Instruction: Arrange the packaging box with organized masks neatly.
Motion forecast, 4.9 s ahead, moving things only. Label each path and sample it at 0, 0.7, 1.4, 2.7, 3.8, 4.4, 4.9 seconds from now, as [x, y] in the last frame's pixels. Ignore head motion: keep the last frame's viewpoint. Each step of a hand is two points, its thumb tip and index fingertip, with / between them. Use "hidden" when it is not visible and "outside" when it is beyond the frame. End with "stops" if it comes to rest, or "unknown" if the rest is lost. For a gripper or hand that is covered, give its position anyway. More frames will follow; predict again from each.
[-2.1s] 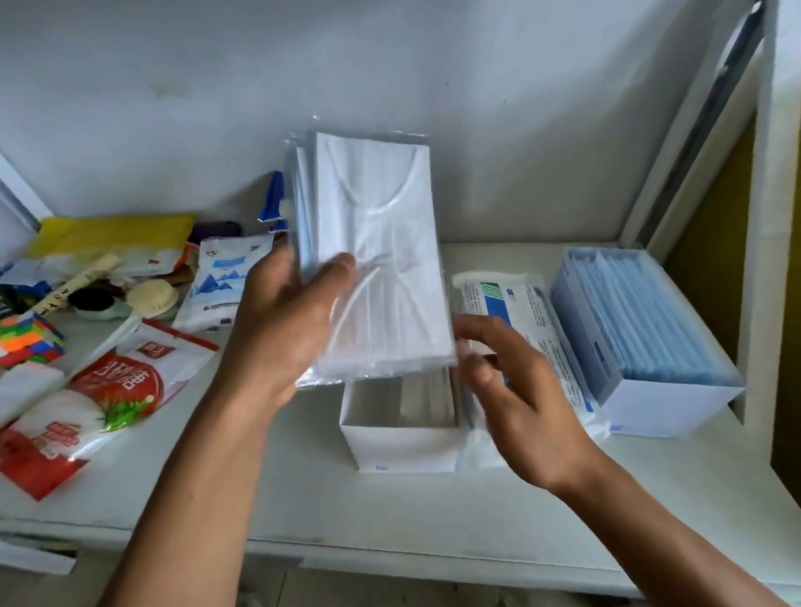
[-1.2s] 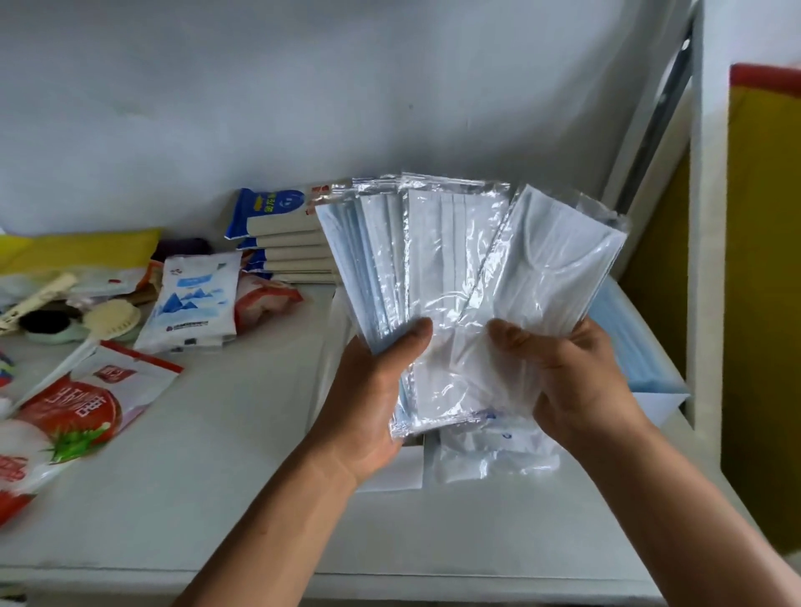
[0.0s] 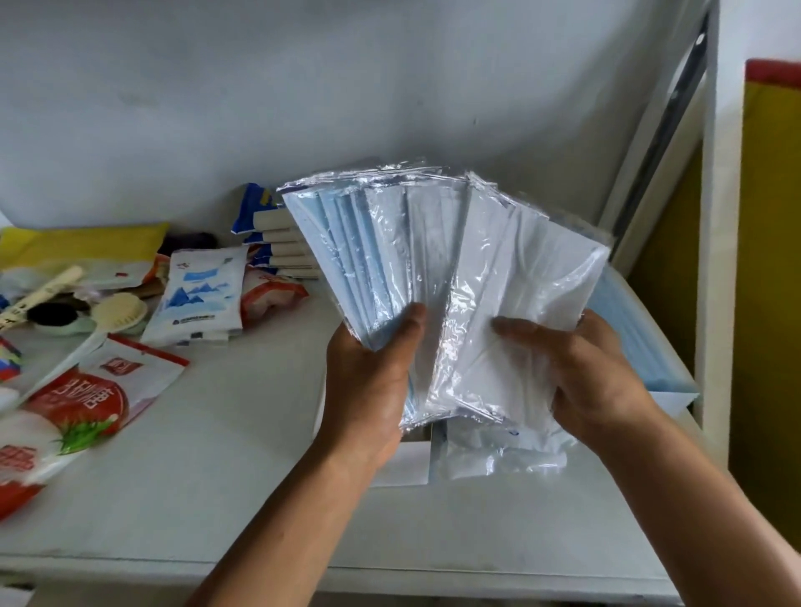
bunch of wrapped white masks: [501, 307] [499, 304] [502, 314] [524, 306] hidden hidden hidden
bunch of wrapped blue masks: [353, 269] [374, 287] [377, 273] [399, 279] [490, 344] [481, 333] [500, 322]
left hand: [423, 311]/[402, 289] [401, 306]/[423, 287] [410, 313]/[410, 290] [386, 291]/[415, 272] [469, 337]/[478, 344] [470, 319]/[419, 393] [478, 334]/[412, 390]
right hand: [496, 329]/[502, 305] [495, 329]/[494, 311] [483, 333]/[489, 316] [504, 320]/[493, 310] [484, 334]/[461, 311] [470, 333]/[469, 292] [473, 331]/[465, 298]

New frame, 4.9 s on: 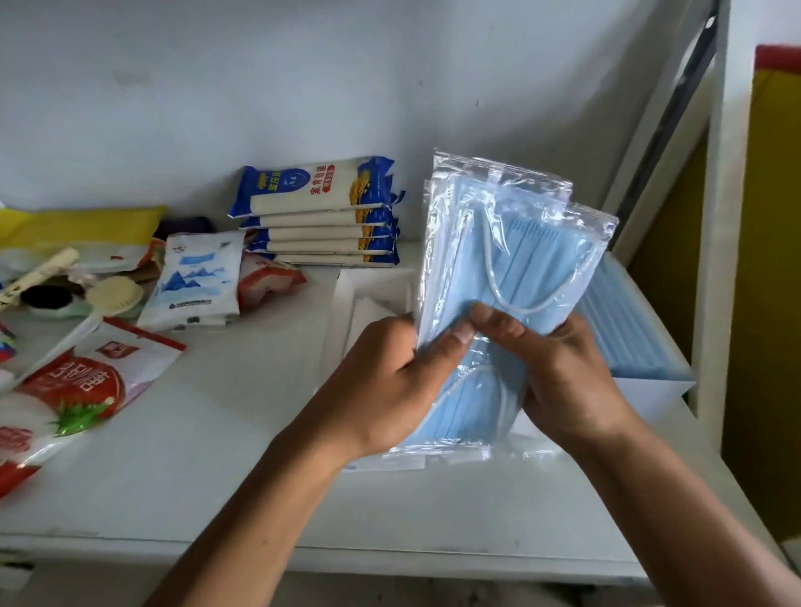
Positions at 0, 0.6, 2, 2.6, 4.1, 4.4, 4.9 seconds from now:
bunch of wrapped white masks: hidden [309, 282] [384, 333] [392, 343] hidden hidden [372, 357]
bunch of wrapped blue masks: [501, 307] [557, 293] [535, 307] [533, 311] [513, 320] [481, 294] [524, 242]
left hand: [478, 319]/[410, 374] [323, 296]/[330, 271] [378, 364]/[395, 338] [398, 327]/[376, 358] [416, 270]/[418, 287] [459, 299]/[464, 297] [470, 311]/[468, 307]
right hand: [473, 316]/[465, 282] [550, 261]/[543, 250] [526, 277]/[518, 263] [527, 281]/[521, 270] [511, 306]/[501, 276] [483, 317]/[471, 300] [518, 304]/[524, 305]

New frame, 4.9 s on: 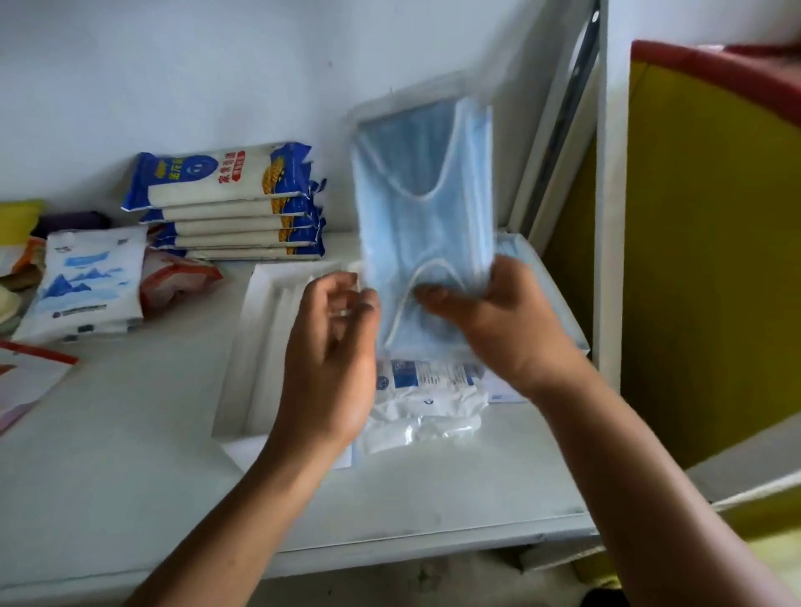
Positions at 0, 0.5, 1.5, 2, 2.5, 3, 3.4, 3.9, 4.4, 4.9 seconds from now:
bunch of wrapped blue masks: [423, 225] [553, 220] [526, 268] [526, 271] [521, 271] [530, 268] [534, 294] [532, 292] [533, 313] [533, 323]
left hand: [371, 297]/[373, 293] [549, 352]/[516, 332] [558, 357]/[509, 311] [521, 269]/[513, 268] [502, 287]/[493, 290] [536, 266]/[510, 282] [505, 251]/[503, 256] [491, 237]/[489, 225] [508, 242]/[517, 231] [549, 251]/[535, 224]
right hand: [422, 288]/[429, 288] [558, 256]/[574, 246] [525, 315]/[544, 296] [526, 305]/[532, 297] [535, 297]/[538, 283] [522, 312]/[533, 313] [530, 314]/[536, 320] [532, 293]/[539, 302] [542, 282]/[549, 290] [556, 298]/[552, 302]

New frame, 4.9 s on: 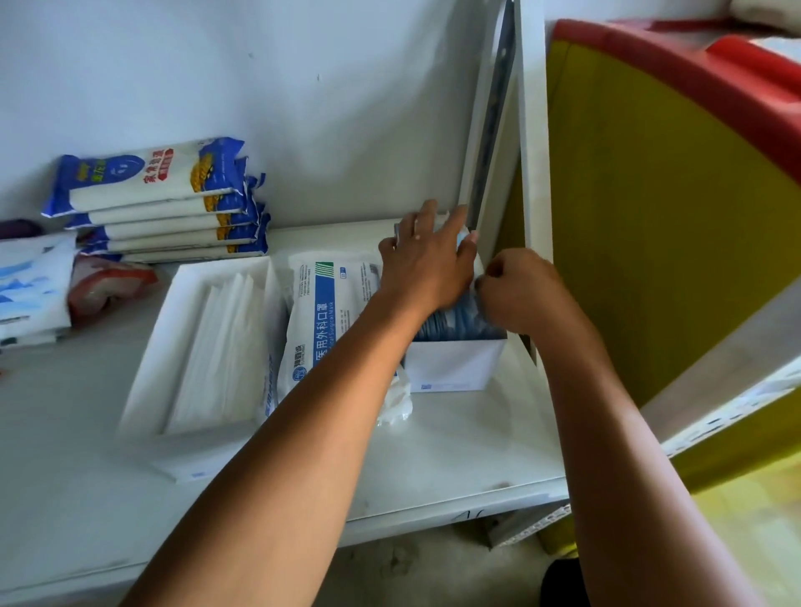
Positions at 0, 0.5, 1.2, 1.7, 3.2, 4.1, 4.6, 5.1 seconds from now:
bunch of wrapped blue masks: [463, 307] [462, 285] hidden hidden hidden hidden hidden hidden
bunch of wrapped white masks: hidden hidden [460, 258] hidden [215, 228] [308, 288] [248, 292] [302, 288]
thin bunch of wrapped blue masks: hidden hidden hidden [486, 237] [317, 253] [285, 236] [118, 251] [174, 245]
left hand: [473, 234]/[463, 208] [445, 260]/[442, 259] [450, 252]/[433, 252] [436, 244]/[431, 227] [269, 274]/[301, 270] [278, 313]/[315, 289] [205, 336]/[277, 299] [212, 292]/[230, 263]
right hand: [481, 280]/[480, 285] [468, 289]/[479, 274] [430, 299]/[463, 306] [504, 236]/[508, 257] [301, 288]/[304, 263] [252, 335]/[254, 301] [261, 325]/[303, 259] [293, 317]/[289, 285]

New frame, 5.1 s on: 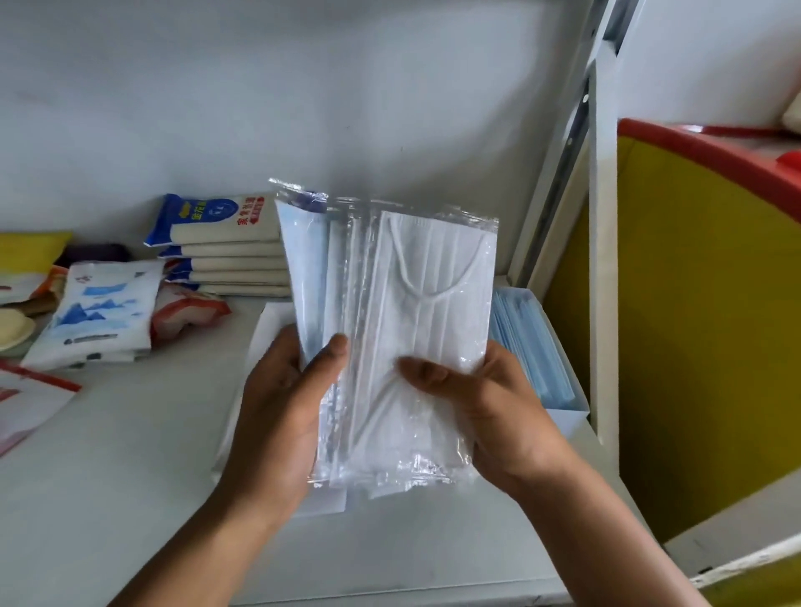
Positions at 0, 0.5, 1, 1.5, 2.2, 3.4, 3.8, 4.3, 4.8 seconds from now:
bunch of wrapped white masks: [413, 344] [423, 335] [420, 338] [436, 327] [459, 332] [442, 336] [482, 315] [436, 336] [329, 348]
thin bunch of wrapped blue masks: [308, 294] [274, 300] [280, 303] [269, 307] [269, 302] [292, 292] [262, 280] [287, 312] [240, 304]
left hand: [340, 341]/[348, 313] [378, 367]/[382, 343] [361, 362]/[387, 338] [358, 355]/[361, 329] [325, 329]/[335, 326] [347, 339]/[357, 330] [261, 298]/[279, 282] [266, 326]/[302, 315] [219, 316]/[252, 299]
right hand: [404, 371]/[394, 339] [438, 347]/[433, 327] [413, 362]/[422, 331] [429, 365]/[434, 346] [436, 363]/[435, 344] [428, 364]/[418, 345] [465, 323]/[462, 314] [411, 345]/[415, 338] [332, 359]/[345, 344]

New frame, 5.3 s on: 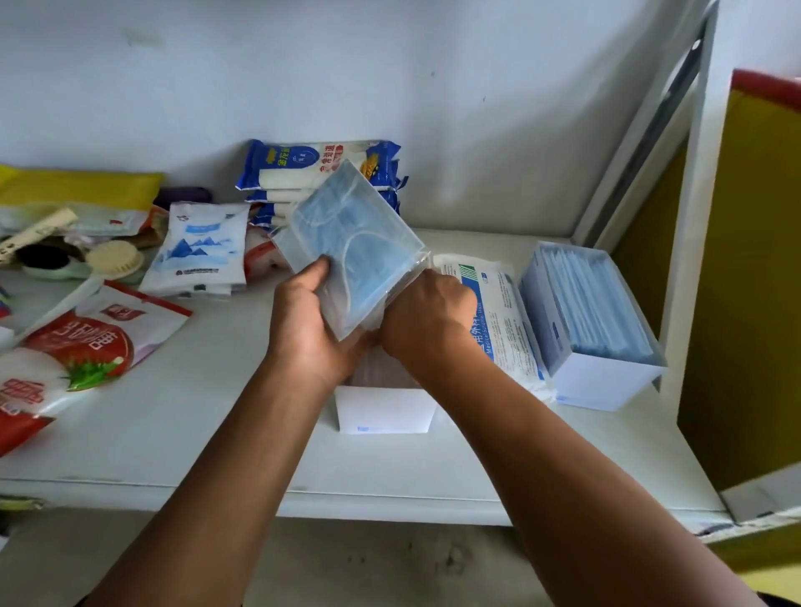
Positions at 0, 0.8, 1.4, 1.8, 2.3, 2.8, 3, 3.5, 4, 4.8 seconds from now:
bunch of wrapped white masks: [388, 363] [404, 340] [419, 318] [419, 318] [419, 318] [410, 293] [419, 288] [400, 308] [409, 300] [400, 311]
thin bunch of wrapped blue masks: [350, 244] [518, 270] [611, 281] [600, 293] hidden hidden hidden hidden hidden hidden
left hand: [336, 252]/[366, 246] [461, 270]/[460, 294] [419, 271]/[420, 278] [400, 279]/[394, 287] [428, 320]/[358, 334] [411, 326]/[377, 322] [388, 323]/[410, 322] [374, 331]/[344, 332] [374, 330]/[374, 333] [338, 347]/[342, 323]
right hand: [388, 323]/[404, 296] [502, 300]/[501, 283] [605, 292]/[617, 287] [596, 316]/[603, 306] [429, 347]/[419, 326] [421, 355]/[416, 334] [419, 351]/[401, 299] [407, 354]/[402, 340] [411, 357]/[415, 363] [404, 360]/[402, 349]

